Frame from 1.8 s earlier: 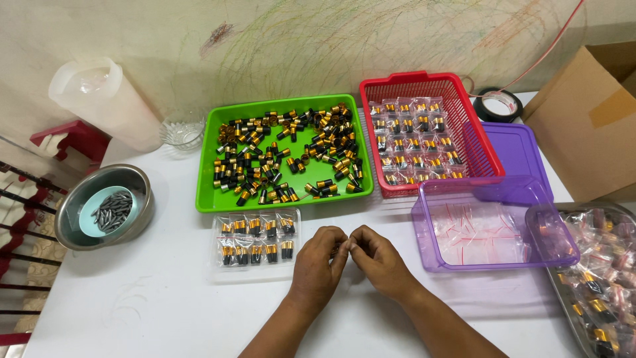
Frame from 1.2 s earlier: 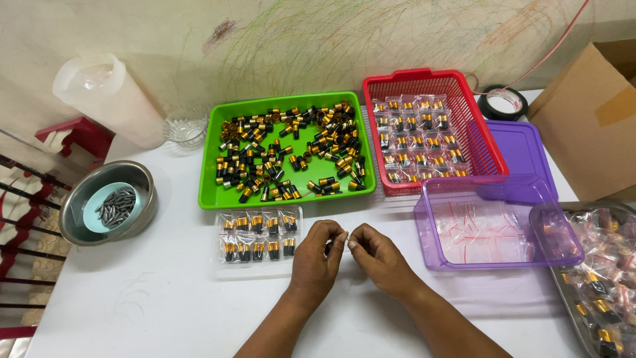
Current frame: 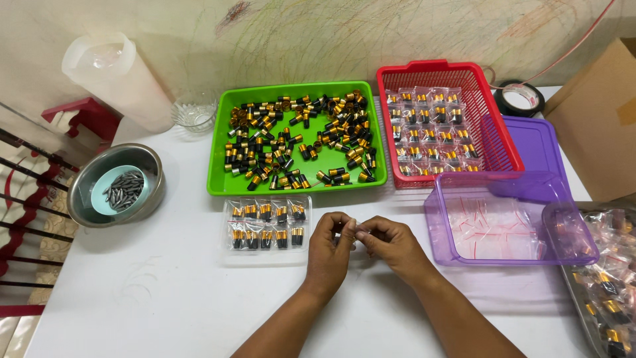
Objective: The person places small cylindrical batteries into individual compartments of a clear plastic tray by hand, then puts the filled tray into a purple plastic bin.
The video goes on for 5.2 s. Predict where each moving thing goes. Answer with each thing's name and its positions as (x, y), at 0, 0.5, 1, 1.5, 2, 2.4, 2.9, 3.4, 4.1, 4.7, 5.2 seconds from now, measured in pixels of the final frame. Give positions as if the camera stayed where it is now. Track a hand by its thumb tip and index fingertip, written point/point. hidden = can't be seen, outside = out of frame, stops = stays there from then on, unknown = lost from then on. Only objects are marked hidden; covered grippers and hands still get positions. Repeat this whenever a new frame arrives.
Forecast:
small clear zip bag of black-and-gold batteries: (356, 233) (302, 224) (268, 238) stops
left hand: (353, 223)/(352, 225) (362, 239)/(365, 251) (373, 240)/(371, 242) (377, 242)/(372, 240) (384, 247)/(377, 241) (381, 245)/(377, 242) (375, 243)/(374, 242) (366, 240)/(364, 235) (362, 236)/(364, 236) (363, 236)/(364, 238) (366, 238)/(367, 248)
right hand: (358, 235)/(354, 233) (310, 216)/(308, 213) (271, 229)/(274, 231) (272, 226)/(273, 217) (269, 231)/(266, 232) (266, 239)/(262, 238) (252, 243)/(259, 247) (339, 269)/(340, 240) (349, 266)/(348, 239) (349, 265)/(349, 240) (353, 265)/(356, 245)

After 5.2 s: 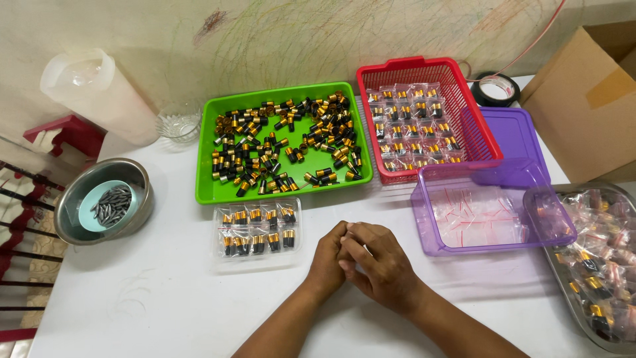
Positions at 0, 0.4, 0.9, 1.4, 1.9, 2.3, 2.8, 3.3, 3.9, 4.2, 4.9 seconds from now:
left hand: (355, 234)/(357, 243) (354, 231)/(363, 238) (361, 234)/(363, 237) (363, 236)/(364, 241) (356, 232)/(365, 242) (361, 237)/(373, 245) (366, 238)/(377, 242) (363, 237)/(375, 239) (364, 237)/(376, 240) (365, 237)/(376, 240) (318, 148)/(319, 145)
right hand: (343, 261)/(344, 241) (387, 273)/(385, 257) (390, 283)/(395, 286) (386, 278)/(398, 286) (396, 293)/(406, 298) (420, 294)/(423, 291) (405, 245)/(414, 245) (356, 160)/(354, 165) (352, 161)/(347, 161) (340, 129)/(347, 137) (326, 262)/(338, 263)

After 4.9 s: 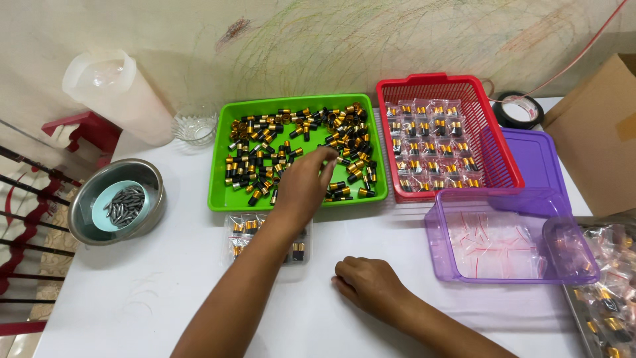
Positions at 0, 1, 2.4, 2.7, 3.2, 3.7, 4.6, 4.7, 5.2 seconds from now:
black-and-gold cylindrical battery: hidden hidden hidden hidden hidden hidden (344, 214) (348, 228) (353, 252)
left hand: (337, 165)/(338, 161) (325, 148)/(329, 140) (339, 139)/(341, 127) (359, 147)/(353, 140) (340, 145)/(355, 142) (353, 132)/(348, 129) (354, 223)/(365, 225) (355, 235)/(368, 237) (370, 261)/(387, 252)
right hand: (336, 280)/(349, 282) (335, 273)/(346, 279) (335, 275)/(347, 280) (335, 274)/(346, 279) (335, 274)/(346, 279) (335, 274)/(347, 279) (361, 256)/(374, 226) (360, 263)/(371, 222) (357, 273)/(349, 244)

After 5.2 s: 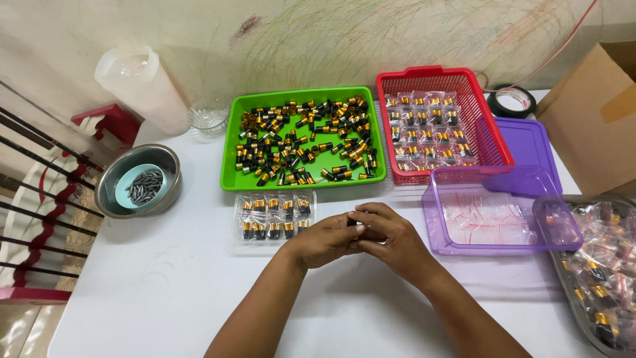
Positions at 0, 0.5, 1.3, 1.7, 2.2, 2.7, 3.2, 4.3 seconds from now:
black-and-gold cylindrical battery: hidden (365, 239) (365, 233) (371, 215) (370, 221) (368, 226) stops
black-and-gold cylindrical battery: (353, 222) hidden hidden (337, 210) (342, 218) (347, 226) (351, 233) hidden
left hand: (368, 228)/(384, 223) (368, 226)/(383, 224) (366, 234)/(374, 220) (347, 218)/(352, 205) (358, 218)/(366, 236) (361, 221)/(362, 234) (362, 225)/(366, 239) (362, 223)/(366, 239)
right hand: (356, 242)/(349, 214) (359, 246)/(352, 221) (369, 230)/(359, 231) (379, 218)/(370, 212) (374, 226)/(372, 218) (370, 228)/(369, 222) stops

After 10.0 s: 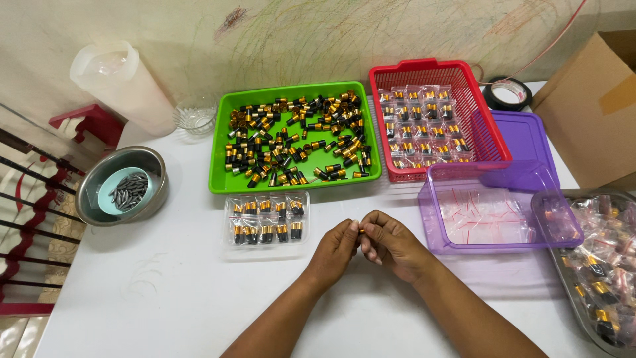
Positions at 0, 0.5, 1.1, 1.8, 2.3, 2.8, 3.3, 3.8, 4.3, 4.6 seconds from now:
black-and-gold cylindrical battery: (361, 231) (366, 232) (367, 232) (364, 227) (368, 216) (367, 224) (366, 232) (365, 239) hidden hidden
black-and-gold cylindrical battery: hidden hidden hidden hidden hidden (345, 209) (350, 213) (355, 219) (358, 232) hidden
left hand: (357, 220)/(364, 244) (361, 222)/(363, 243) (360, 223)/(368, 238) (358, 222)/(365, 236) (347, 215)/(355, 219) (340, 212)/(345, 211) (343, 214)/(349, 214) (348, 216)/(353, 221) (354, 219)/(358, 244) (359, 224)/(362, 239)
right hand: (363, 225)/(364, 227) (370, 225)/(372, 229) (370, 222)/(367, 227) (365, 221)/(364, 221) (374, 214)/(367, 210) (366, 222)/(367, 221) (359, 226)/(363, 225) (368, 224)/(365, 215) (359, 234)/(357, 230) (366, 226)/(366, 226)

